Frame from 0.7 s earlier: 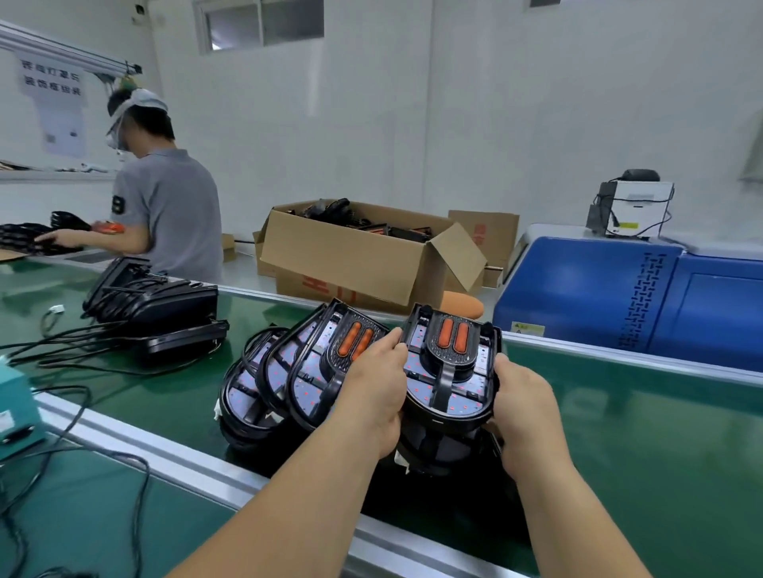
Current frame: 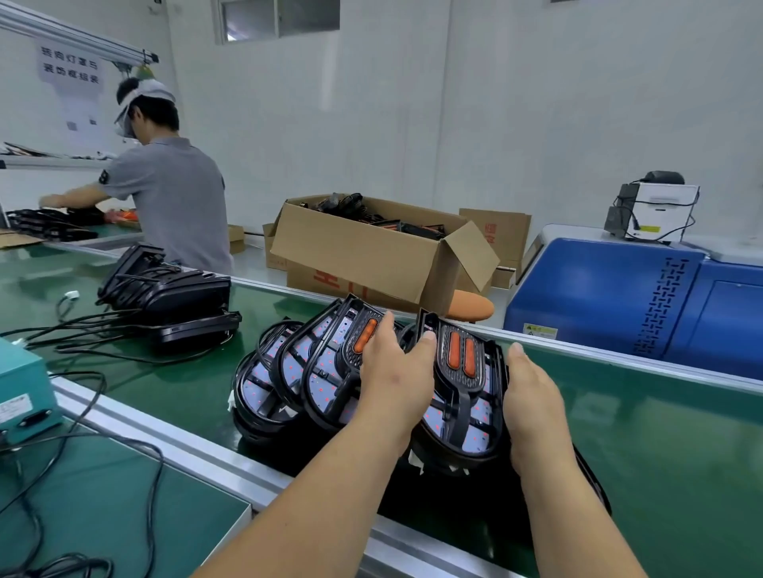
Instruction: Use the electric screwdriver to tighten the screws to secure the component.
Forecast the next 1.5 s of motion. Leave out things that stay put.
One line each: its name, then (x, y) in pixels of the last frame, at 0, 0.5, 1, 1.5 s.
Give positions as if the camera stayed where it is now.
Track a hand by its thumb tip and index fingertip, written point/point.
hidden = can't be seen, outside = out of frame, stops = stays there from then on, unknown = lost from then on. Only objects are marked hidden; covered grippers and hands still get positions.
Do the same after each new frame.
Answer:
black lamp assembly with orange reflectors: (460, 391) (447, 388) (403, 355) (409, 365)
left hand: (427, 325)/(390, 302) (404, 341)/(400, 308) (362, 316)/(373, 299) (393, 328)/(396, 304)
right hand: (514, 339)/(499, 347) (488, 338)/(473, 371) (440, 312)/(437, 325) (438, 333)/(454, 326)

